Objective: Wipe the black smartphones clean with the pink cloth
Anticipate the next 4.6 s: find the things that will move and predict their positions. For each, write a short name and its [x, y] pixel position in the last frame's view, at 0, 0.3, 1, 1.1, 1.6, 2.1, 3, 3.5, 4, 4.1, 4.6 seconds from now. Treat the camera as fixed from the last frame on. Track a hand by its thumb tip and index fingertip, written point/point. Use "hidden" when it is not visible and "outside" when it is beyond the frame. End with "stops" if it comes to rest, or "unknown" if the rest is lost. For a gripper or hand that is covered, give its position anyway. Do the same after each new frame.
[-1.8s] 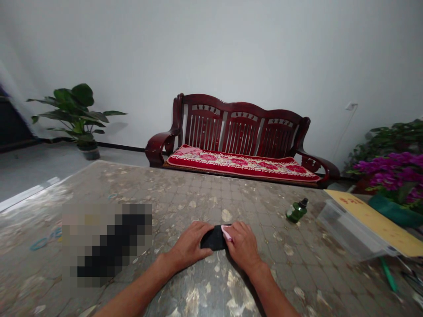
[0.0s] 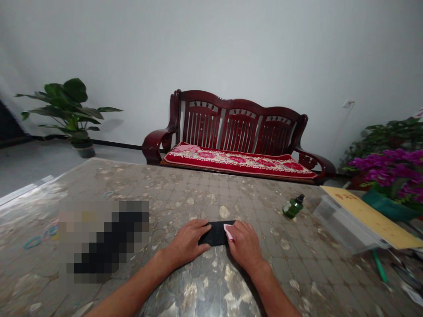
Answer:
pink cloth: [228, 232] [236, 230] [234, 230] [236, 229] [235, 230] [236, 231] [239, 232] [237, 234] [235, 236] [230, 239] [230, 240]
right hand: [231, 233]/[226, 228] [237, 232]/[232, 228] [235, 231]/[230, 226] [237, 231]/[232, 226] [235, 233]/[230, 228] [237, 234]/[231, 228] [242, 239]/[234, 229] [239, 240]/[233, 231] [238, 242]/[231, 233] [234, 244]/[228, 234] [235, 245]/[229, 236]

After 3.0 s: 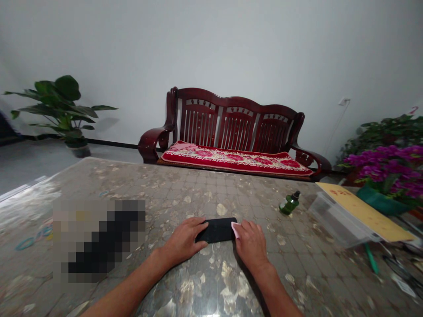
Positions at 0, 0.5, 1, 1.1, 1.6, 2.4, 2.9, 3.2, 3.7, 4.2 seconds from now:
pink cloth: [235, 229] [234, 231] [232, 233] [227, 236] [227, 237] [233, 238] [237, 224] [239, 230] [232, 234] [228, 232]
right hand: [238, 235]/[231, 226] [236, 237]/[229, 228] [234, 239]/[228, 230] [231, 241]/[225, 231] [232, 241]/[226, 233] [236, 241]/[231, 235] [239, 226]/[234, 222] [241, 230]/[237, 229] [234, 238]/[229, 232] [229, 235]/[224, 228]

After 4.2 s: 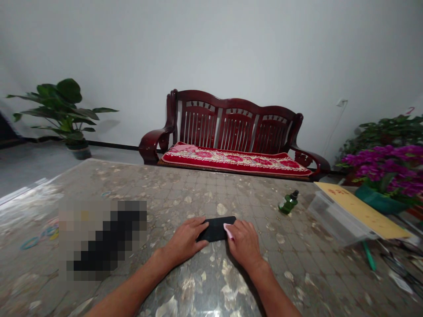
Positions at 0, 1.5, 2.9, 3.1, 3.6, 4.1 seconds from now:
black smartphone: [215, 229] [217, 223] [214, 221] [211, 224] [214, 233] [217, 238]
pink cloth: [228, 231] [232, 221] [231, 227] [236, 222] [220, 225] [222, 222]
left hand: [204, 242]/[209, 226] [209, 229]/[208, 227] [201, 194]/[216, 190] [199, 198]/[214, 194] [205, 201]/[222, 203] [209, 204]/[227, 207]
right hand: [229, 234]/[224, 228] [231, 223]/[227, 214] [222, 223]/[215, 223] [233, 220]/[228, 218] [224, 229]/[214, 219] [225, 225]/[216, 217]

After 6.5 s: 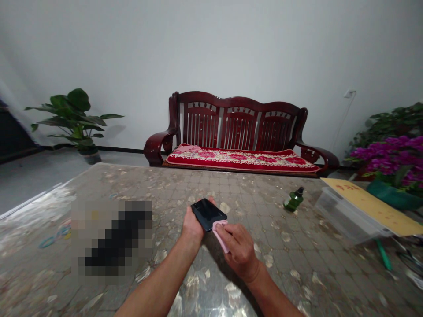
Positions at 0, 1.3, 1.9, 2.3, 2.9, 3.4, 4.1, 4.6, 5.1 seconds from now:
black smartphone: [208, 214] [222, 229] [224, 233] stops
pink cloth: [220, 233] [230, 226] [231, 227] [242, 219] [227, 221] [226, 218] [225, 213] [219, 211] [227, 218]
left hand: [192, 205]/[204, 198] [217, 206]/[214, 197] [221, 208]/[222, 200] [217, 223]/[220, 214] [218, 253]/[222, 237] [221, 260]/[224, 238] stops
right hand: [226, 236]/[216, 226] [227, 223]/[225, 222] [229, 226]/[227, 222] [240, 217]/[239, 213] [230, 222]/[223, 221] [231, 218]/[223, 217] [230, 213]/[221, 213] [224, 211]/[217, 212] [232, 217]/[223, 217]

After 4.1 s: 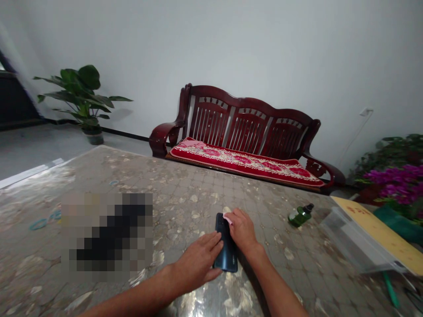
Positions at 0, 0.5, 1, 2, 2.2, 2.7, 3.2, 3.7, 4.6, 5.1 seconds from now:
black smartphone: [225, 241] [225, 240] [225, 240] [225, 237] [223, 238] [224, 237] [224, 236] [223, 235] [228, 220] [226, 217]
pink cloth: [227, 218] [221, 216] [229, 224] [229, 224] [223, 230] [228, 225] [231, 226] [226, 228] [229, 211] [225, 210]
left hand: [218, 272]/[224, 247] [220, 271]/[224, 246] [218, 268]/[224, 244] [215, 265]/[222, 242] [216, 266]/[223, 242] [217, 263]/[223, 243] [216, 261]/[222, 243] [218, 259]/[222, 244] [223, 239]/[224, 231] [221, 235]/[225, 225]
right hand: [233, 219]/[223, 218] [227, 216]/[219, 216] [235, 224]/[225, 222] [231, 227]/[223, 226] [227, 230]/[219, 228] [231, 227]/[223, 225] [232, 229]/[225, 228] [229, 229]/[221, 227] [231, 212]/[224, 211] [226, 210]/[220, 209]

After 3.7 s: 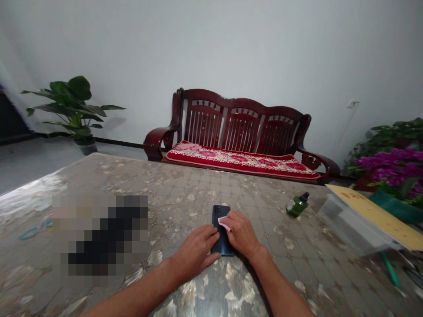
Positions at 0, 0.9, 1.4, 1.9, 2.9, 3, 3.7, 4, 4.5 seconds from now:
black smartphone: [222, 230] [226, 215] [224, 212] stops
pink cloth: [224, 223] [227, 207] [223, 206] [224, 208] [229, 208] [230, 205] [225, 213] [226, 207] [223, 213]
left hand: [218, 255]/[221, 239] [222, 234]/[223, 226] [220, 231]/[223, 220] stops
right hand: [228, 224]/[220, 223] [229, 207]/[222, 207] [224, 206]/[217, 206] [226, 207]/[219, 207] [231, 210]/[225, 209] [232, 207]/[225, 206] [228, 214]/[222, 214] [229, 210]/[222, 209] [227, 214]/[220, 214]

